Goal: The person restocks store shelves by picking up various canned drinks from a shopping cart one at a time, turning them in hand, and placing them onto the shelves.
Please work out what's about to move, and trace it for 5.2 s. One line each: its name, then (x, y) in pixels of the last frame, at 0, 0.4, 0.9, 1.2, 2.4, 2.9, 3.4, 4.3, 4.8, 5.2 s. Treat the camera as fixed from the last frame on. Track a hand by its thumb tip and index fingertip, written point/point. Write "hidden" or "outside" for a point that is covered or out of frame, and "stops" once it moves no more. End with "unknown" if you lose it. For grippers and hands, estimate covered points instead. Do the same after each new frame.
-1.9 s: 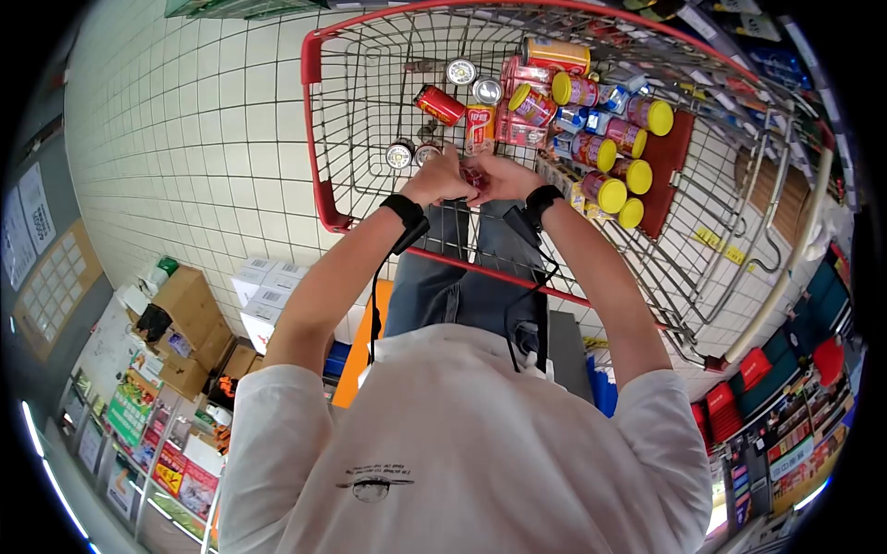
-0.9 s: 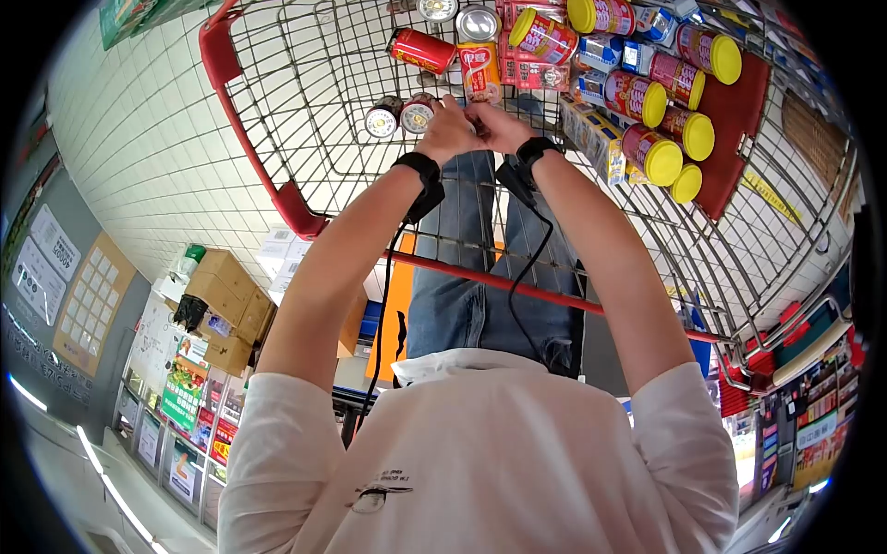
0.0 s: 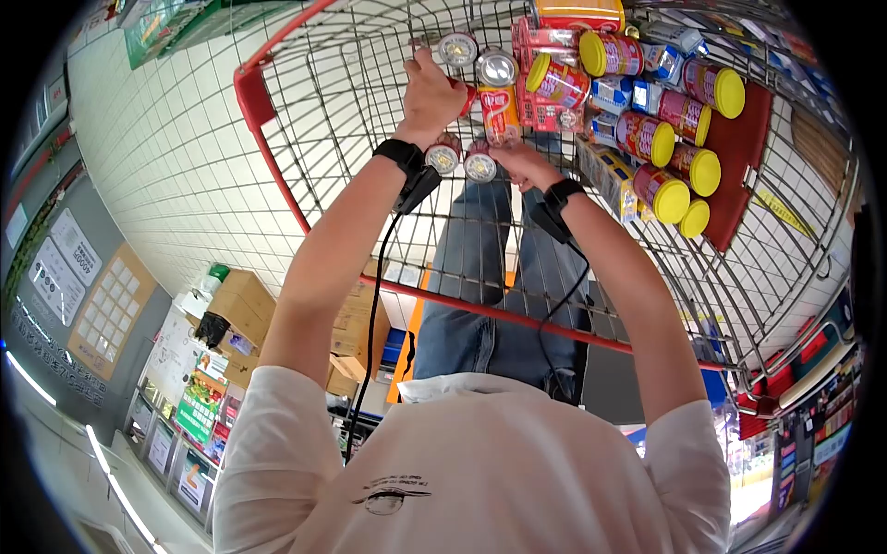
red and pink milk can: (456, 53) (465, 50) (416, 69) (306, 168) outside outside outside (531, 179) (521, 169) (521, 166)
left hand: (466, 84)/(437, 57) (474, 58)/(476, 25) (415, 73)/(394, 41) (310, 214)/(260, 139) outside outside outside (527, 210)/(519, 160) (516, 198)/(518, 151) (513, 193)/(513, 146)
right hand: (479, 139)/(495, 149) (495, 143)/(518, 163) (470, 116)/(475, 133) (378, 129)/(373, 104) unknown

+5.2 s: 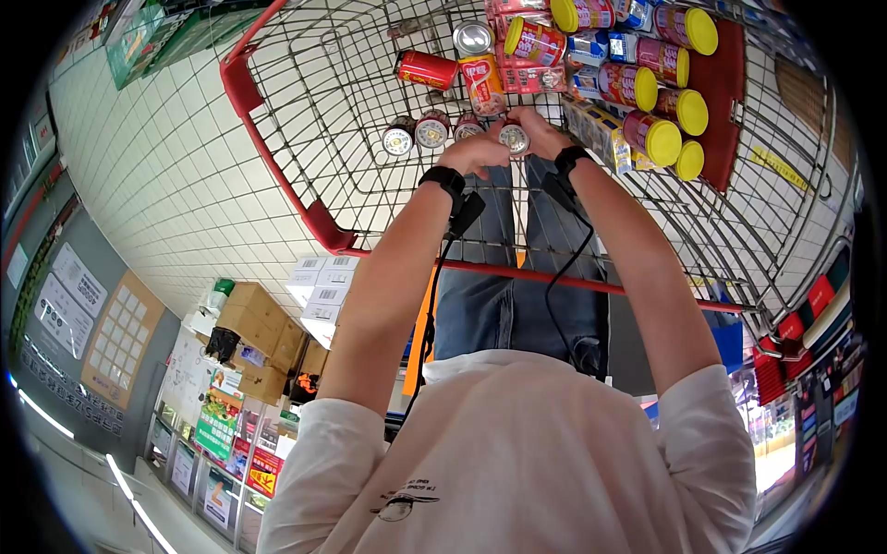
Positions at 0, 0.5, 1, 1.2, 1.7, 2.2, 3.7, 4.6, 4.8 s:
left hand: (508, 159)/(502, 116) (502, 149)/(499, 127) (521, 202)/(499, 215) (487, 347)/(465, 348) (459, 548)/(449, 543) (491, 522)/(482, 520) unknown
right hand: (508, 105)/(499, 116) (500, 98)/(501, 110) (517, 91)/(502, 93) (556, 287)/(553, 272) outside outside unknown

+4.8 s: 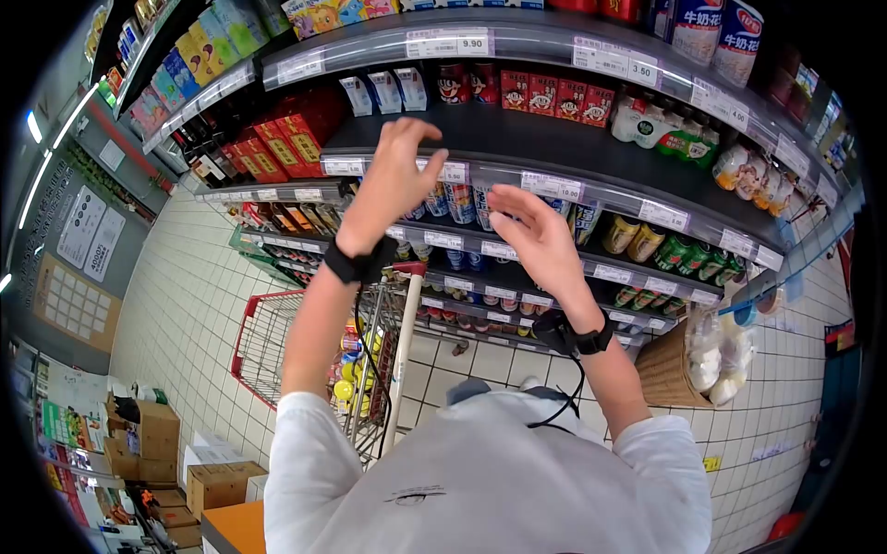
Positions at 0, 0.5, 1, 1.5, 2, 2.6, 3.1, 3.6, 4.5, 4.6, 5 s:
red milk can with cartoon face in colorful headdress: (452, 84) (457, 89) (456, 91) (433, 121) (417, 159) (442, 168) (428, 167) (448, 178) stops
left hand: (441, 149)/(434, 133) (464, 81)/(455, 42) (472, 80)/(467, 54) (441, 131)/(421, 77) (417, 173)/(379, 113) (433, 204)/(402, 114) (421, 186)/(395, 120) (434, 175)/(417, 131) (441, 212)/(433, 126) (432, 211)/(428, 124) (406, 206)/(427, 126)
right hand: (496, 216)/(493, 188) (508, 172)/(502, 168) (510, 167)/(504, 164) (452, 165)/(470, 112) (402, 193)/(420, 132) (461, 139)/(432, 143) (444, 152)/(439, 122) (440, 193)/(430, 127) (424, 205)/(439, 124) stops

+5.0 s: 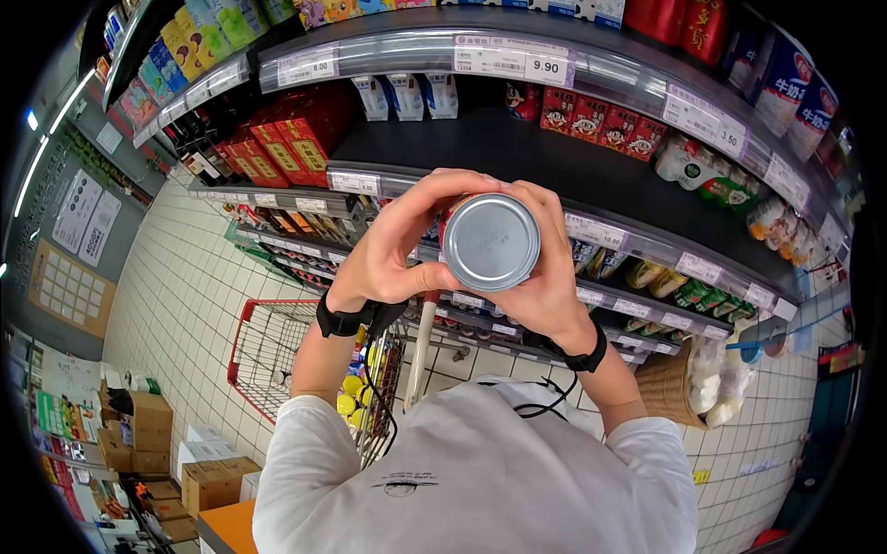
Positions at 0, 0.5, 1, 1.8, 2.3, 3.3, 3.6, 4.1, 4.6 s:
red milk can with cartoon face in colorful headdress: (489, 240) (500, 214) (473, 212) (476, 130) (479, 120) (496, 104) stops
red milk can with cartoon boy in blue: (523, 101) (523, 101) (523, 101) (523, 101) (523, 101) (523, 101) (523, 101) (526, 109) (500, 146)
left hand: (458, 298)/(483, 178) (489, 265)/(470, 168) (485, 226)/(467, 172) (485, 131)/(476, 101) (471, 112)/(479, 91) (494, 89)/(500, 66) (532, 93)/(524, 69) (539, 104)/(535, 75) (507, 157)/(494, 93)
right hand: (464, 273)/(496, 182) (489, 249)/(522, 168) (472, 259)/(482, 177) (483, 153)/(487, 114) (490, 123)/(497, 89) (539, 183)/(538, 162) (532, 202)/(543, 185) (525, 222)/(538, 190) (515, 214)/(543, 159)

